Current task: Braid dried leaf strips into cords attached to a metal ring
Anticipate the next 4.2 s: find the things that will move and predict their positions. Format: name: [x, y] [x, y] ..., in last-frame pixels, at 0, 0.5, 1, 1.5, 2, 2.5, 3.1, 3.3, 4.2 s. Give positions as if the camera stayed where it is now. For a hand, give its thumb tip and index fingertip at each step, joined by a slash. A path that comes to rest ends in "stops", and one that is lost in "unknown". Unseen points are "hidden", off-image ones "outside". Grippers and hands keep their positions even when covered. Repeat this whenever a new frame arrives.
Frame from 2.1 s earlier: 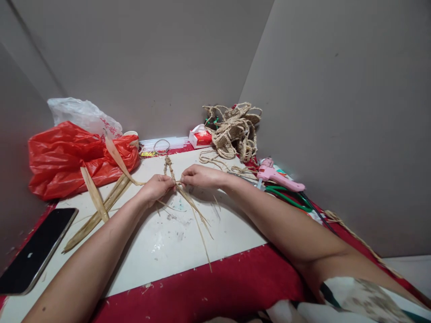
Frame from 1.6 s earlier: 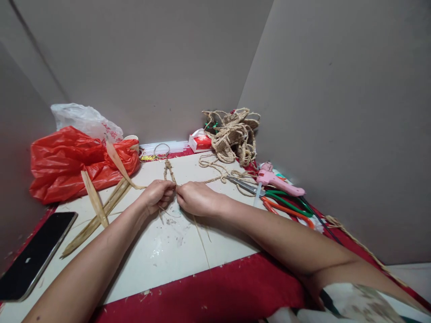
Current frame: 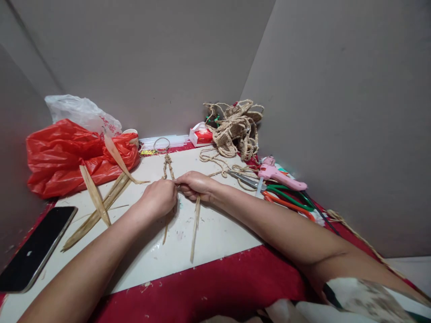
left hand: [176, 192]/[173, 198] [169, 175]/[167, 182] [173, 181]/[173, 188] [176, 183]/[173, 191] [176, 183]/[169, 190] [177, 183]/[176, 187] [177, 184]/[177, 189] [176, 185]/[178, 190] [176, 191]/[175, 195]
right hand: [173, 184]/[186, 184] [177, 182]/[178, 185] [176, 184]/[178, 189] [179, 184]/[182, 190] [180, 185]/[179, 190] [187, 186]/[190, 200] [193, 157]/[196, 161] [195, 184]/[208, 184] [154, 147]/[154, 146]

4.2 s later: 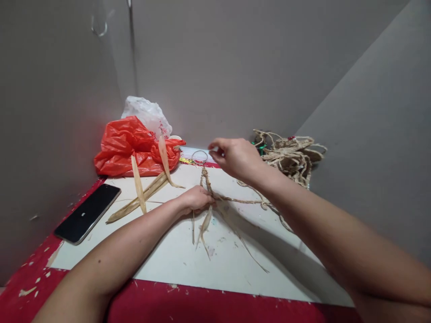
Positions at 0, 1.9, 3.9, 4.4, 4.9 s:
long dried leaf strip: [165, 161] [211, 248] [241, 211] [242, 241] [225, 239]
right hand: [210, 155]/[207, 153] [215, 218]/[221, 220] outside [226, 210]/[235, 218] [222, 212]/[225, 216]

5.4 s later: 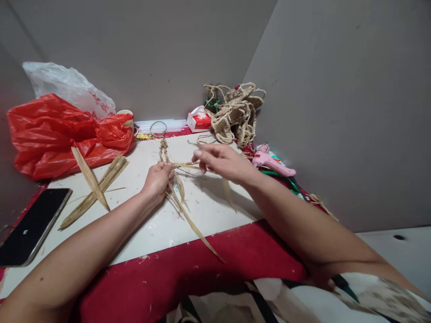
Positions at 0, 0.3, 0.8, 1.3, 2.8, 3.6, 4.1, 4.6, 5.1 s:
long dried leaf strip: [191, 222] [190, 222] [189, 222] [189, 222] [203, 177] [181, 180] [193, 173] stops
right hand: [192, 158]/[195, 167] [179, 178]/[181, 181] [172, 183]/[177, 189] [174, 184]/[176, 185] [361, 58]/[352, 67] [180, 182]/[173, 183] [187, 161]/[182, 166] [184, 172]/[187, 175] [185, 158]/[188, 172]

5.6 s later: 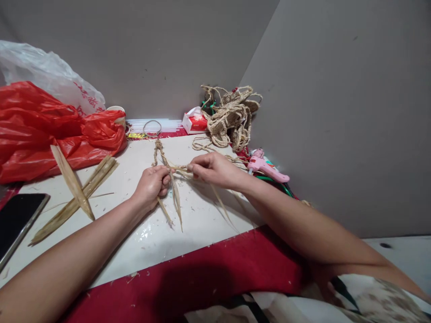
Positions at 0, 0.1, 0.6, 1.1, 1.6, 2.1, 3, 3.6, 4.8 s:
long dried leaf strip: [199, 179] [207, 181] [202, 178] [201, 180] [199, 185] [209, 180] [202, 180] [204, 183] hidden
right hand: [188, 167]/[193, 178] [190, 156]/[190, 167] [183, 151]/[183, 158] [191, 167]/[189, 176] [191, 170]/[183, 175] [219, 163]/[213, 169] [212, 215]/[207, 221] [217, 234]/[217, 238] [184, 164]/[185, 174]

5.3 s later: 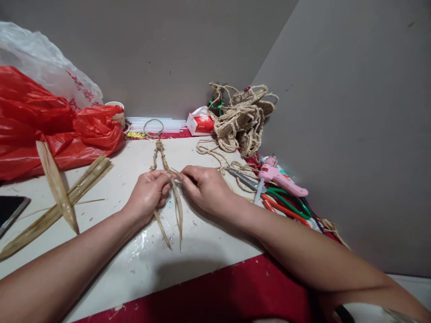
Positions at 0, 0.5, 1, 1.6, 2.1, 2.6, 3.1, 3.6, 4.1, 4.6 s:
left hand: [175, 177]/[174, 183] [177, 174]/[173, 184] [175, 174]/[170, 184] [175, 176]/[169, 187] [172, 181]/[166, 190] [176, 187]/[180, 194] [175, 186]/[181, 189] [171, 180]/[168, 189] [174, 178]/[171, 188] [175, 176]/[175, 185]
right hand: [182, 178]/[181, 184] [181, 179]/[182, 185] [182, 182]/[182, 167] [174, 182]/[179, 191] [173, 179]/[182, 187] [170, 183]/[180, 187] [168, 184]/[176, 187] [170, 181]/[172, 187] [176, 179]/[180, 185] [176, 177]/[178, 188]

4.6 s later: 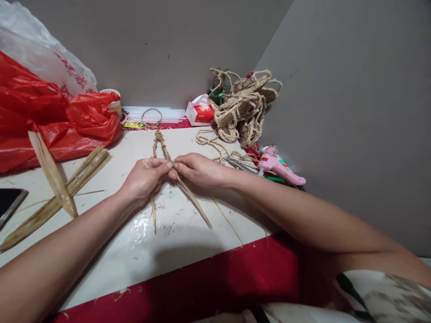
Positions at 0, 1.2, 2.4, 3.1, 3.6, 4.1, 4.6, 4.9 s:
left hand: [174, 166]/[175, 175] [179, 169]/[176, 173] [171, 168]/[170, 168] [176, 182]/[179, 173] [177, 169]/[176, 175] [175, 174]/[174, 180] stops
right hand: [176, 167]/[178, 178] [170, 175]/[166, 183] [168, 164]/[176, 176] [168, 173]/[178, 178] [172, 172]/[178, 177] [172, 177]/[179, 184] [178, 178]/[180, 187] [222, 153]/[220, 156]

